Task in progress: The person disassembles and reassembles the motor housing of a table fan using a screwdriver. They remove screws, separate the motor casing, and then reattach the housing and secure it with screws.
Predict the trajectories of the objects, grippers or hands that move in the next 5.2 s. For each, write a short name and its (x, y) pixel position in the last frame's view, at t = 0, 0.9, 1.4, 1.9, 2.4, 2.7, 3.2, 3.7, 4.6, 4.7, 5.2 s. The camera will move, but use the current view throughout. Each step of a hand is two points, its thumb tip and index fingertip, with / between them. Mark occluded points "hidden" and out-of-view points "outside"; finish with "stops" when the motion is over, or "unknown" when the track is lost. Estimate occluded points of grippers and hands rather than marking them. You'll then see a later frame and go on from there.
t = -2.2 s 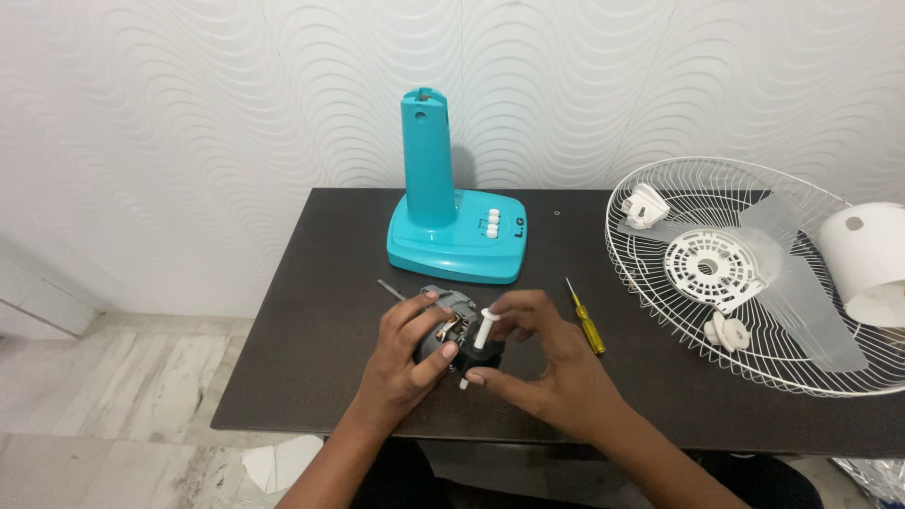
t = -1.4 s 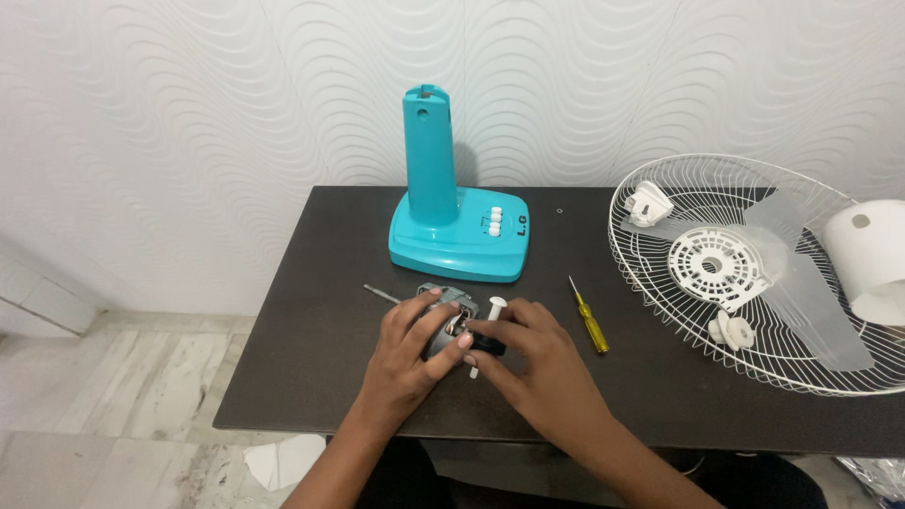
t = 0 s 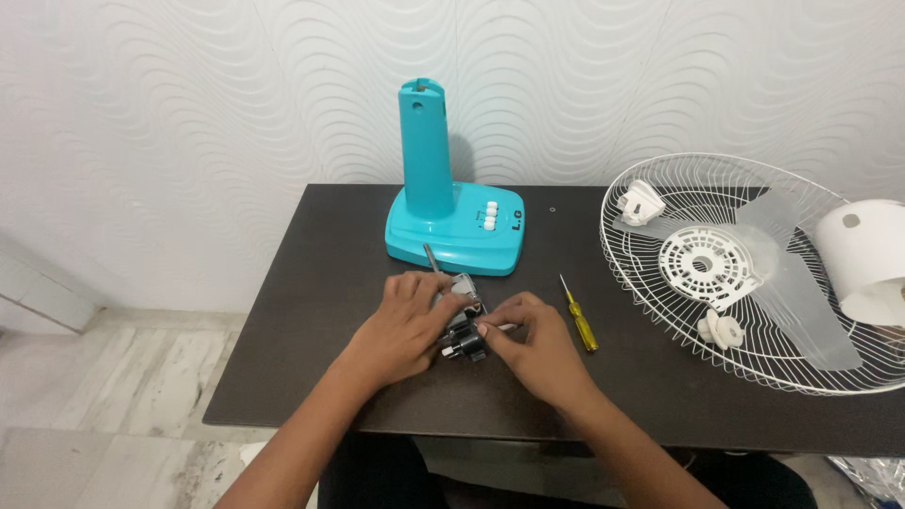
grey fan motor with black gearbox and white knob: (458, 314) (449, 303) (454, 307) (451, 306) (456, 315) (472, 321) (474, 315) (472, 312) (468, 316) (466, 313) (437, 299)
left hand: (434, 330)/(466, 296) (446, 352)/(441, 304) (435, 343)/(442, 306) (434, 330)/(439, 302) (424, 328)/(437, 306) (439, 327)/(455, 307) (445, 336)/(456, 306) (435, 324)/(449, 301) (433, 325)/(440, 308) (429, 324)/(436, 307) (387, 310)/(401, 297)
right hand: (483, 331)/(478, 327) (458, 335)/(457, 337) (472, 330)/(473, 322) (467, 350)/(458, 336) (454, 380)/(454, 337) (447, 375)/(456, 335) (456, 360)/(454, 324) (462, 354)/(451, 322) (529, 332)/(522, 295) (520, 339)/(516, 291) (516, 328)/(506, 307)

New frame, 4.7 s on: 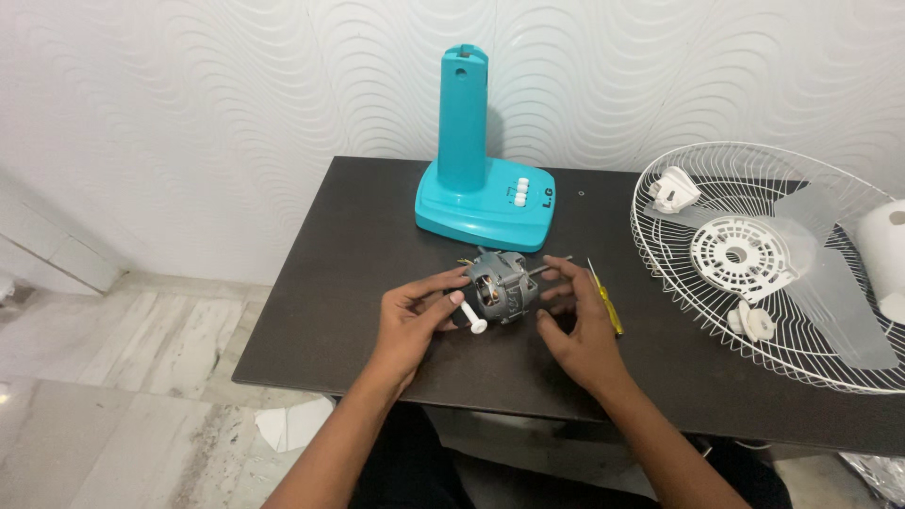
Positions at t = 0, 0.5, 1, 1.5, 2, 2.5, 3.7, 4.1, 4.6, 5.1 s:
grey fan motor with black gearbox and white knob: (496, 287) (469, 270) (461, 261) (480, 280) (492, 289) (536, 286) (515, 282) (514, 284) (514, 283) (518, 289)
small metal screw: hidden (518, 294) (533, 288) (549, 282) (567, 275) (599, 157) hidden hidden hidden hidden
left hand: (459, 295)/(467, 279) (419, 277)/(433, 266) (414, 272)/(426, 260) (436, 282)/(446, 273) (441, 282)/(459, 274) (492, 285)/(502, 274) (494, 293)/(498, 283) (497, 294)/(499, 284) (496, 294)/(500, 285) (501, 299)/(505, 289)
right hand: (548, 317)/(547, 269) (544, 306)/(535, 284) (494, 300)/(492, 291) (546, 314)/(524, 306) (576, 287)/(569, 276) (614, 150)/(618, 136) (512, 294)/(515, 286) (515, 297)/(516, 292) stops

